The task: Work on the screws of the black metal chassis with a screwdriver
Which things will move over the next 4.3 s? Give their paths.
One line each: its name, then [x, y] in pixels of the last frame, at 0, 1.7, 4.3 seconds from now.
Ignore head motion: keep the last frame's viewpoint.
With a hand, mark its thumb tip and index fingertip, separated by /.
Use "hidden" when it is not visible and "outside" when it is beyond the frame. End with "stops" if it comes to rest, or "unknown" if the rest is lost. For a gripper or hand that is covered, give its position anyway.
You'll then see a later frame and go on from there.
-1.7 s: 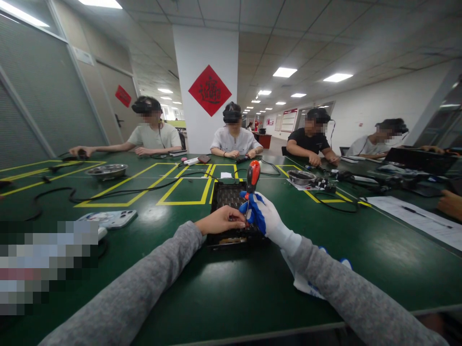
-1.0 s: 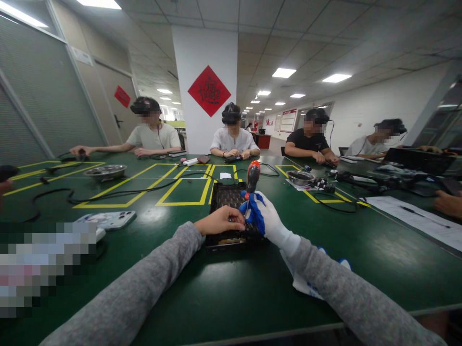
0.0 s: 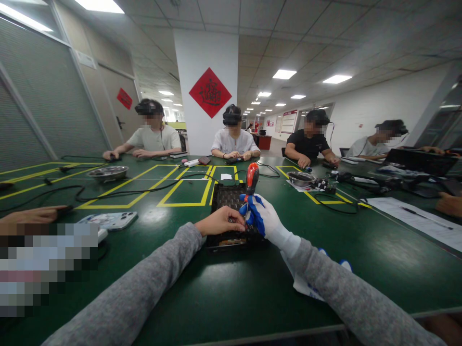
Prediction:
red and black screwdriver: [250, 188] [196, 201] [200, 203]
left hand: [244, 230]/[244, 229] [201, 198]/[196, 195] [205, 199]/[200, 197]
right hand: [253, 198]/[245, 199] [294, 273]/[286, 259] unknown

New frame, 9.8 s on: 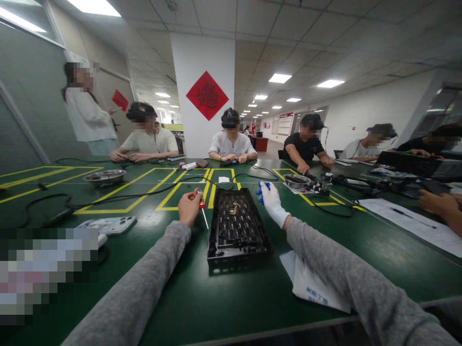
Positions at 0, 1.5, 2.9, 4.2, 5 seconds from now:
red and black screwdriver: [201, 205] hidden [255, 209] stops
left hand: [202, 193]/[197, 194] [213, 208]/[218, 202] stops
right hand: [261, 183]/[259, 187] [232, 213]/[231, 211] [237, 217]/[233, 215] [238, 219]/[235, 208] [235, 241]/[235, 238]

